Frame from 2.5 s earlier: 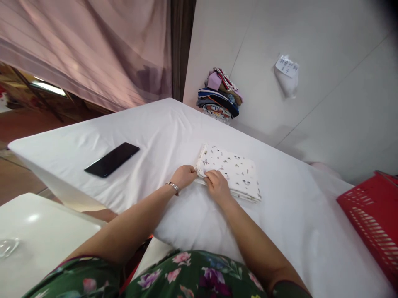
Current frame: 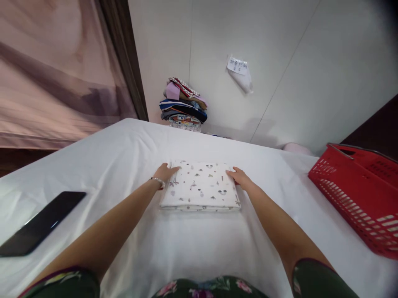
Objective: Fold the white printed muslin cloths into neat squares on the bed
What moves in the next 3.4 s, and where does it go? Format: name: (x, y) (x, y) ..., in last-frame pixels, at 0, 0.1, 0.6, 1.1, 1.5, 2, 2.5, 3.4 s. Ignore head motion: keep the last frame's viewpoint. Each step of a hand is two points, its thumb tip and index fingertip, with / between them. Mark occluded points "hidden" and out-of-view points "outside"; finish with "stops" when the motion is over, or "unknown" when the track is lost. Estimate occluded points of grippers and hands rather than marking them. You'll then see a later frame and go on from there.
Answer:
folded white printed muslin cloth: (201, 185) (201, 186) (203, 172) stops
left hand: (179, 168)/(172, 168) (181, 167)/(174, 171) (183, 159)/(171, 156) (180, 178)/(169, 166) (210, 189)/(211, 181) (230, 186)/(230, 185) (229, 186)/(231, 184) (214, 187)/(220, 185)
right hand: (226, 171)/(231, 168) (226, 170)/(228, 170) (227, 161)/(233, 157) (231, 177)/(236, 174) (238, 183)/(238, 179) (233, 191)/(236, 177) (235, 191)/(235, 177) (235, 186)/(236, 178)

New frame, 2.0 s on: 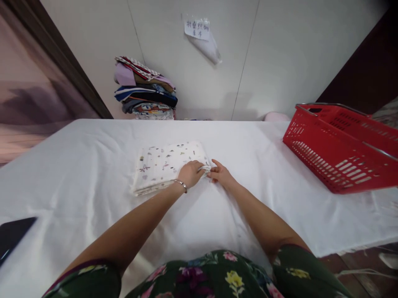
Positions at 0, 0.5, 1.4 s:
left hand: (204, 170)/(205, 169) (203, 171)/(205, 169) (187, 176)/(193, 172)

